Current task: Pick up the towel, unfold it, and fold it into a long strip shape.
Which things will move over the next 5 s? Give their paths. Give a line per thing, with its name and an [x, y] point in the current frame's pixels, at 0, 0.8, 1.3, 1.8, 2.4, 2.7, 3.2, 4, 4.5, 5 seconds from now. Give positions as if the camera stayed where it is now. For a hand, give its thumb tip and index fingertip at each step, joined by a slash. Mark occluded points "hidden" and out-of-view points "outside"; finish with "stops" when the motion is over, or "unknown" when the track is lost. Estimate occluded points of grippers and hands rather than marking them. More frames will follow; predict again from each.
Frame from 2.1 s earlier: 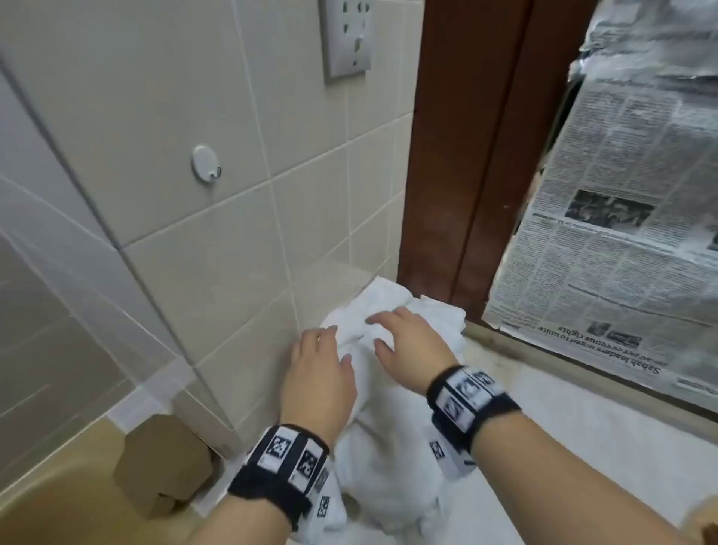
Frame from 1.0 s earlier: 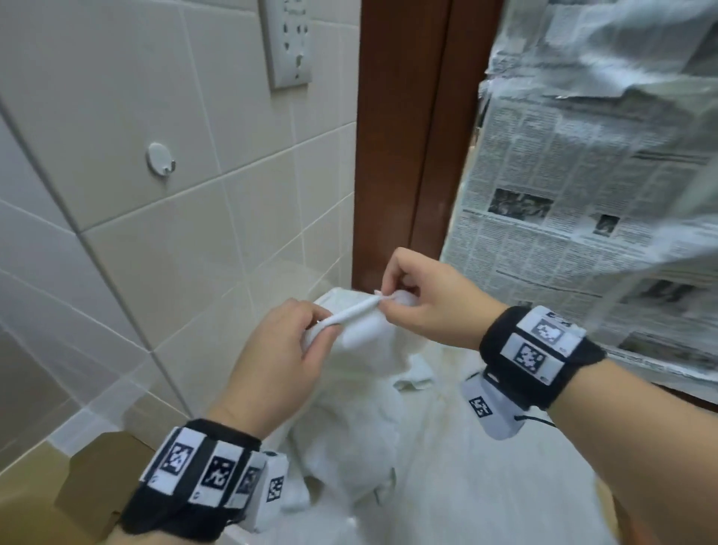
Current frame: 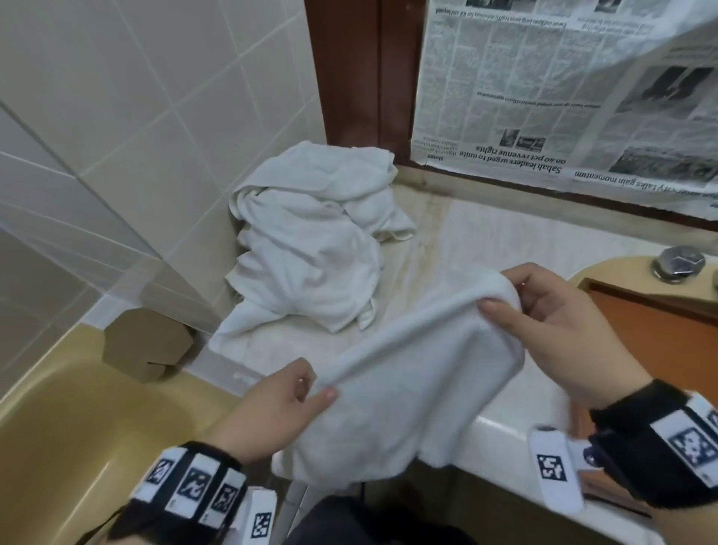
white hand towel: [409, 382] [472, 439] [470, 417] [473, 348] [473, 321] [463, 305] [478, 298] [454, 312] [442, 323] [419, 343]
left hand: [339, 389]/[312, 396] [417, 366]/[408, 366] [369, 328]/[357, 329] [415, 224]/[408, 224] [495, 220]/[481, 215] [566, 326]/[544, 330] [572, 317]/[556, 328] [444, 315]/[430, 322] [418, 378]/[418, 368] [302, 470]/[315, 455]
right hand: [484, 308]/[484, 299] [515, 432]/[527, 443] [600, 467]/[620, 488] [596, 267]/[606, 277] [552, 232]/[557, 238] [557, 230]/[558, 231] [582, 209]/[581, 223] [450, 223]/[451, 221] [448, 226]/[453, 219] [454, 227]/[461, 217]

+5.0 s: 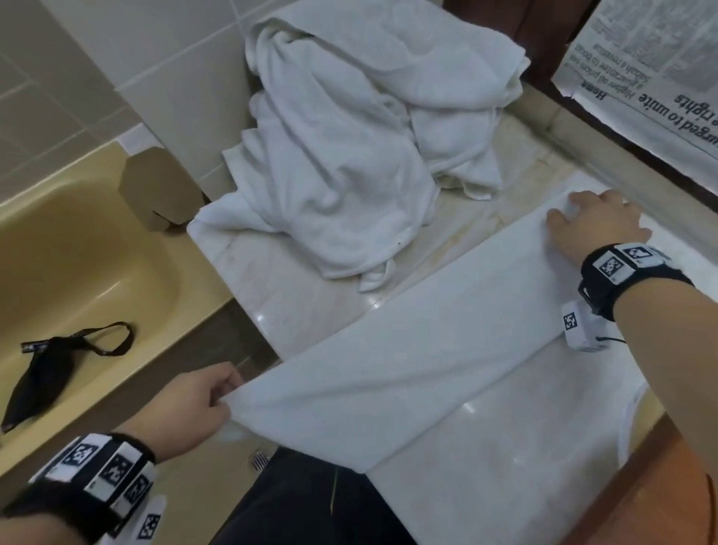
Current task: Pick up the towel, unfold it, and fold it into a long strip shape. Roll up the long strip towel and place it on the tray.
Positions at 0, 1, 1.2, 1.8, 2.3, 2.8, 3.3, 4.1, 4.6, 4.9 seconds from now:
white hand towel: [421, 343] [457, 331] [464, 329] [465, 320] [465, 333] [483, 312] [480, 322] [489, 323] stops
left hand: [222, 411]/[240, 404] [403, 362]/[405, 321] [420, 403]/[412, 324] [421, 421]/[412, 324] [424, 421]/[417, 325] [385, 424]/[410, 343] [322, 415]/[340, 411] [339, 408]/[347, 406] [359, 398]/[364, 392] [355, 414]/[353, 402]
right hand: [556, 211]/[577, 200] [474, 275]/[527, 226] [503, 278]/[557, 209] [487, 303]/[516, 237] [463, 296]/[489, 246] [482, 327]/[514, 283] [364, 484]/[378, 443] [392, 471]/[382, 449] [384, 460]/[383, 446] [401, 446]/[396, 428]

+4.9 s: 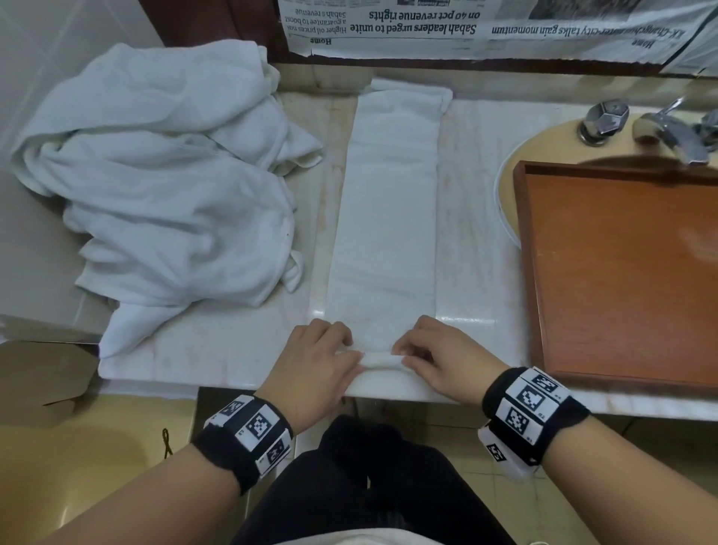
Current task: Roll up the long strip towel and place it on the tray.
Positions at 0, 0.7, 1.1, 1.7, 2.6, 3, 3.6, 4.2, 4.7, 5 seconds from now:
white hand towel: [387, 230] [386, 228] [388, 222] [387, 214] [389, 199] [389, 189] [391, 174] [391, 172] [393, 187] [394, 184]
left hand: [361, 368]/[353, 365] [362, 357]/[348, 346] [369, 319]/[357, 314] [362, 302]/[351, 304] [360, 272]/[354, 270] [355, 250]/[345, 257] [375, 233]/[359, 235] [367, 257]/[359, 233] [370, 239]/[355, 236] [378, 243]/[360, 237]
right hand: [405, 358]/[393, 351] [406, 342]/[394, 330] [407, 345]/[402, 331] [405, 328]/[404, 312] [406, 280]/[400, 270] [408, 287]/[410, 260] [411, 236]/[409, 226] [407, 232]/[410, 232] [412, 252]/[413, 247] [416, 248]/[416, 231]

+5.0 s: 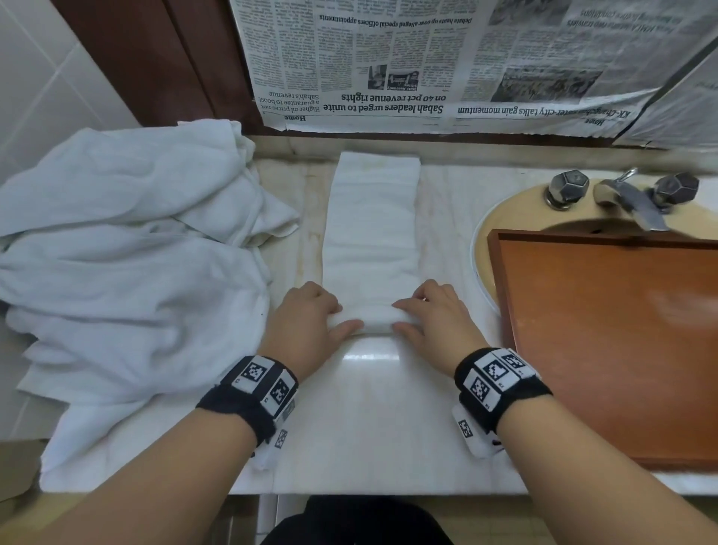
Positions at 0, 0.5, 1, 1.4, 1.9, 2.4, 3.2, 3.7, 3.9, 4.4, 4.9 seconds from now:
white hand towel: [371, 258] [373, 247] [374, 237] [376, 232] [383, 295] [379, 281] [379, 286] [369, 279] [367, 274] [358, 255] [350, 244]
left hand: [357, 321]/[338, 311] [347, 278]/[331, 272] [346, 271]/[342, 264] [362, 257]/[347, 255] [366, 323]/[346, 315] [365, 316]/[348, 290] [364, 309]/[342, 287] [343, 277]/[329, 279] [345, 286]/[325, 271] [327, 250]/[318, 249] [312, 240]/[306, 242]
right hand: [396, 323]/[395, 304] [394, 309]/[404, 284] [400, 274]/[402, 266] [399, 278]/[402, 256] [423, 319]/[426, 306] [408, 306]/[415, 291] [409, 306]/[406, 288] [401, 298]/[397, 268] [395, 282]/[394, 263] [387, 273]/[388, 237] [376, 226]/[375, 216]

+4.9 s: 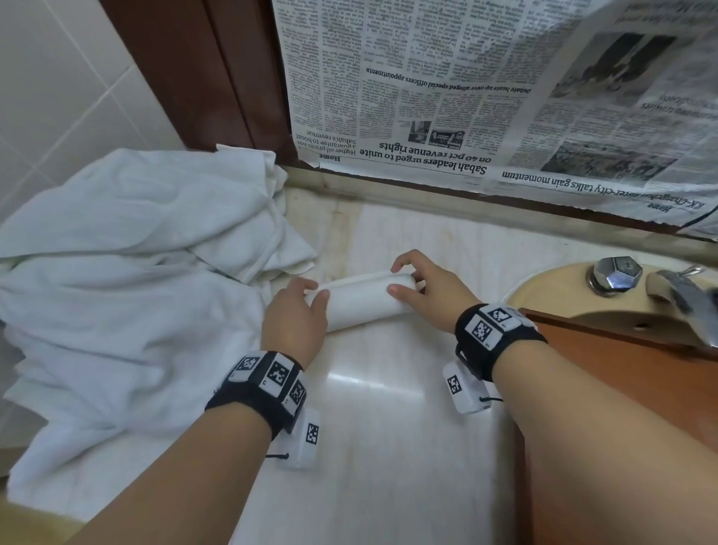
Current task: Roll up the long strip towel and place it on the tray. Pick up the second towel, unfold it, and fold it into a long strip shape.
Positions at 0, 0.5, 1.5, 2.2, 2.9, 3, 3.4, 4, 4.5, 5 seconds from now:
white hand towel: [361, 300] [358, 285] [422, 318] [583, 379] hidden hidden hidden hidden hidden [555, 400]
left hand: [322, 290]/[317, 288] [331, 284]/[311, 273] [397, 276]/[389, 248] [452, 375]/[432, 379] unknown
right hand: [392, 286]/[393, 274] [382, 296]/[379, 265] [453, 394]/[496, 308] [594, 404]/[573, 397] unknown

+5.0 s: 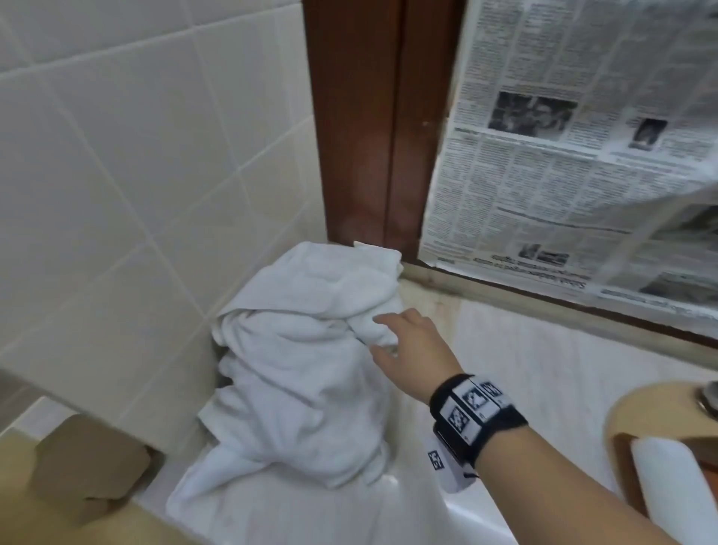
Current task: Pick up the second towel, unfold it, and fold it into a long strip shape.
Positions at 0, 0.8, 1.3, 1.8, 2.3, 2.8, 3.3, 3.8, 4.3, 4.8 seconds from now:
white hand towel: [320, 309] [388, 392] outside outside outside outside outside [516, 488] [481, 442] [507, 455]

